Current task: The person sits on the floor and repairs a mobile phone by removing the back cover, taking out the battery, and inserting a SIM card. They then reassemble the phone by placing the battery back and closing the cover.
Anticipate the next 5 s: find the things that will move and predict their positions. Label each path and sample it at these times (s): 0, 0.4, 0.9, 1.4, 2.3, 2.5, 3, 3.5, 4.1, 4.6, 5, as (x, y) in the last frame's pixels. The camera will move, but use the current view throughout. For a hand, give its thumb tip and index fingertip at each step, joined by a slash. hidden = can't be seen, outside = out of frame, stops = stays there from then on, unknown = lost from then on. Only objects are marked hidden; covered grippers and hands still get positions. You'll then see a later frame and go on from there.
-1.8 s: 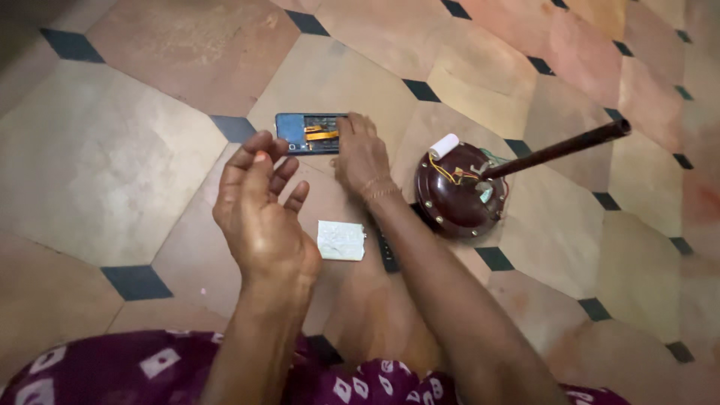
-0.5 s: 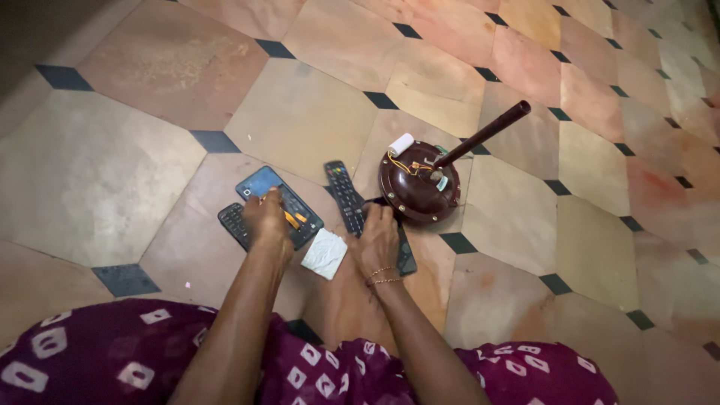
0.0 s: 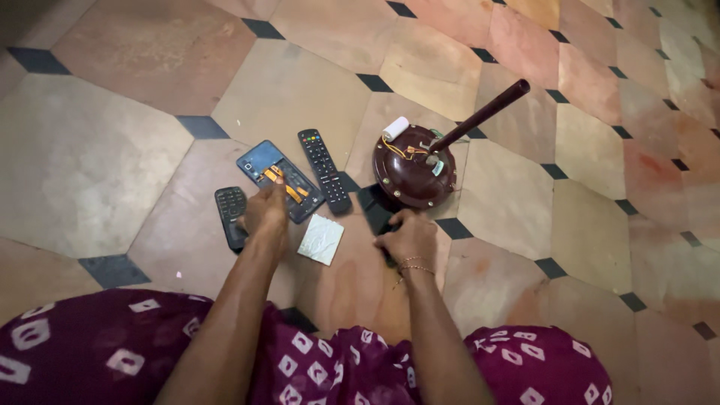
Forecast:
blue smartphone with open back: (281, 181) (285, 180) (330, 219) (337, 222) (332, 222) (330, 221) (330, 221) (330, 221) (328, 220) (328, 222) (329, 227)
white phone battery: (321, 240) (321, 240) (357, 271) (397, 214) (397, 205) (398, 202) (374, 211) (355, 227) (355, 227) (348, 221) (344, 226)
glossy black smartphone: (382, 220) (403, 222) stops
left hand: (281, 180)/(279, 187) (301, 170)/(279, 151) (319, 226)/(327, 219) (326, 228)/(331, 221) (358, 245)/(373, 224) (384, 277)/(392, 257) (381, 287)/(402, 276) (340, 255)/(332, 244) (311, 210)/(320, 205) (314, 212)/(318, 203) (331, 230)/(332, 207)
right hand: (378, 241)/(394, 225) (377, 223)/(377, 217) (353, 279)/(369, 256) (408, 229)/(411, 216) (411, 212)/(418, 202) (409, 212)/(416, 200) (386, 223)/(389, 213) (374, 240)/(361, 236) (373, 235)/(370, 218) (367, 224)/(368, 211) (360, 231)/(358, 213)

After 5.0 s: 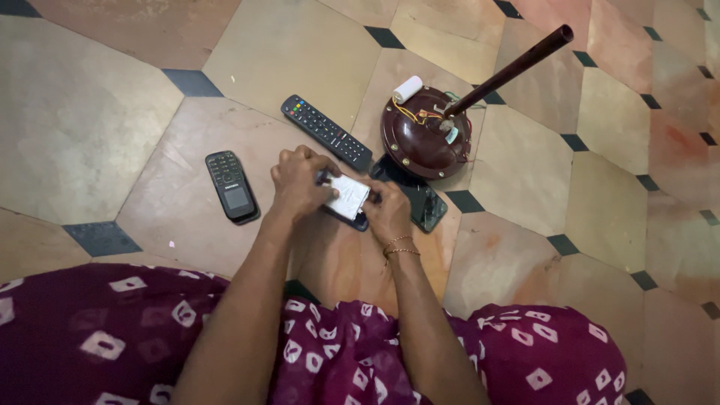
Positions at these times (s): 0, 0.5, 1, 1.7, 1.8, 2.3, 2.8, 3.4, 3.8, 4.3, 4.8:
white phone battery: (347, 196) (349, 199) (345, 187) (349, 193) (350, 196) (349, 200) (340, 184) (342, 179) (345, 188) (347, 203) (335, 189)
left hand: (334, 199)/(335, 175) (356, 229)/(352, 173) (346, 212)/(349, 168) (352, 220)/(356, 176) (351, 223)/(357, 178) (347, 229)/(356, 183) (342, 210)/(344, 165) (343, 203)/(338, 164) (347, 216)/(349, 172) (343, 230)/(359, 191) (342, 215)/(336, 166)
right hand: (364, 201)/(363, 181) (359, 204)/(363, 187) (386, 227)/(380, 217) (365, 204)/(363, 196) (366, 204)/(366, 196) (359, 208)/(366, 202) (362, 210)/(364, 205) (369, 199)/(365, 192) (364, 204)/(365, 198) (369, 217)/(368, 208) (363, 204)/(366, 193)

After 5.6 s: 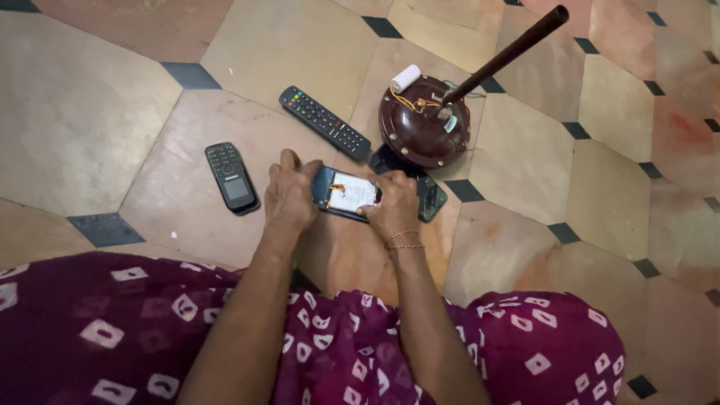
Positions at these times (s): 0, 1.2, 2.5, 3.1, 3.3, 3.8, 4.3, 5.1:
blue smartphone with open back: (340, 192) (338, 176) (344, 181) (346, 179) (344, 179) (337, 171) (335, 165) (337, 165)
white phone battery: (352, 194) (344, 177) (343, 172) (346, 173) (343, 174) (337, 162) stops
left hand: (307, 200)/(320, 163) (320, 189)/(317, 133) (331, 203)/(316, 148) (342, 225)/(322, 151) (334, 220)/(315, 151) (347, 210)/(308, 148) stops
right hand: (361, 212)/(369, 176) (361, 191)/(368, 163) (349, 174)/(353, 146) (347, 221)/(361, 148) (346, 223)/(360, 152) (354, 185)/(356, 155) (351, 173)/(354, 160) (350, 189)/(358, 158)

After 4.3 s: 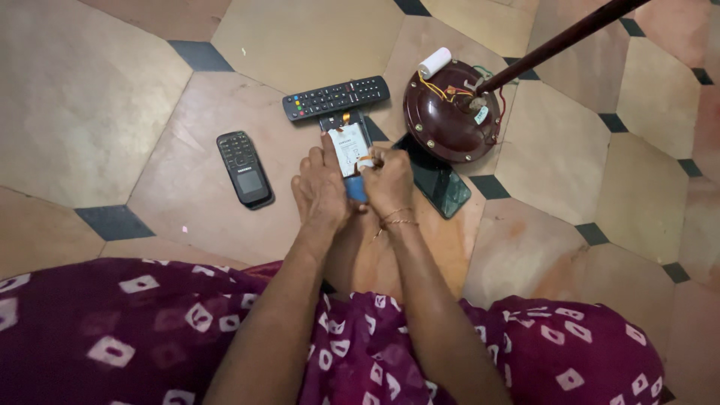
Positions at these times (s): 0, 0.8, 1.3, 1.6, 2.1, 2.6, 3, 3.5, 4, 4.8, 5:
blue smartphone with open back: (351, 159) (353, 158) (353, 159) (354, 158) (356, 157) (356, 162) (358, 158) (355, 160) (354, 160) (351, 165) (348, 178)
white phone battery: (350, 150) (352, 151) (354, 152) (353, 151) (355, 148) (355, 153) (358, 150) (355, 153) (355, 151) (352, 157) (349, 170)
left hand: (360, 206)/(318, 137) (360, 206)/(323, 136) (350, 191)/(333, 140) (345, 177)/(333, 139) (346, 164)/(335, 146) (343, 167)/(331, 159) (340, 164)/(330, 158) (348, 175)/(348, 141) (347, 181)/(348, 148) (340, 178)/(347, 152) (334, 180)/(346, 159)
right hand: (366, 167)/(369, 153) (364, 183)/(374, 150) (367, 177)/(374, 145) (368, 172)/(373, 142) (367, 173)/(381, 145) (366, 176)/(382, 147) (365, 165)/(382, 156) (376, 167)/(370, 140) (361, 169)/(359, 146) (362, 192)/(357, 164) (378, 189)/(366, 157)

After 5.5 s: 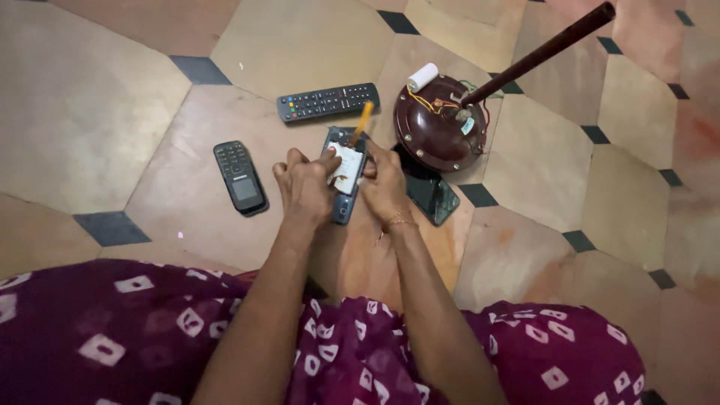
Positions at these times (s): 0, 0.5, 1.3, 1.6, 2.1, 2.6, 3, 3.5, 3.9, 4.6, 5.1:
blue smartphone with open back: (341, 175) (341, 171) (341, 167) (340, 167) (347, 166) (344, 168) (346, 167) (352, 179) (352, 180) (346, 190) (348, 185)
white phone battery: (343, 166) (342, 164) (341, 160) (341, 160) (346, 157) (345, 160) (347, 159) (353, 173) (354, 174) (351, 182) (351, 179)
left hand: (336, 182)/(340, 160) (336, 171)/(336, 152) (337, 171)/(331, 142) (336, 170)/(329, 140) (340, 170)/(324, 135) (339, 174)/(323, 134) (336, 171)/(329, 130) (342, 192)/(345, 146) (346, 184)/(343, 144) (343, 204)/(330, 150) (337, 193)/(344, 170)
right hand: (364, 180)/(369, 141) (356, 168)/(356, 139) (361, 175)/(358, 160) (361, 176)/(371, 153) (354, 149)/(356, 132) (357, 174)/(351, 161) (355, 179)/(351, 168) (387, 162)/(385, 152) (358, 188)/(369, 156) (357, 197)/(367, 159) (359, 203)/(372, 166)

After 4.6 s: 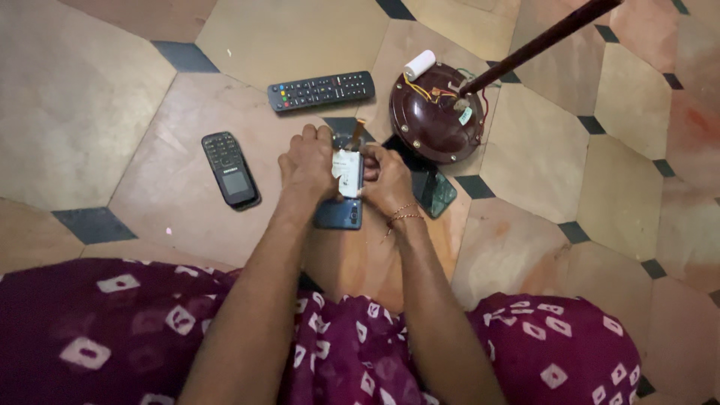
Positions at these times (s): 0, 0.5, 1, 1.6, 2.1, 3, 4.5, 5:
white phone battery: (347, 173) (346, 170) (348, 173) (346, 167) (340, 163) (347, 174) (407, 139) (392, 183)
left hand: (338, 196)/(324, 139) (332, 185)/(339, 161) (343, 192)/(339, 177) (344, 176)/(343, 173) (343, 187)/(341, 170) (332, 187)/(330, 143) (323, 157)/(324, 133) (325, 164)/(336, 158)
right hand: (353, 188)/(363, 149) (355, 195)/(369, 157) (364, 193)/(372, 159) (365, 190)/(372, 159) (366, 190)/(370, 158) (349, 204)/(367, 155) (407, 147)/(435, 131) (398, 177)/(406, 165)

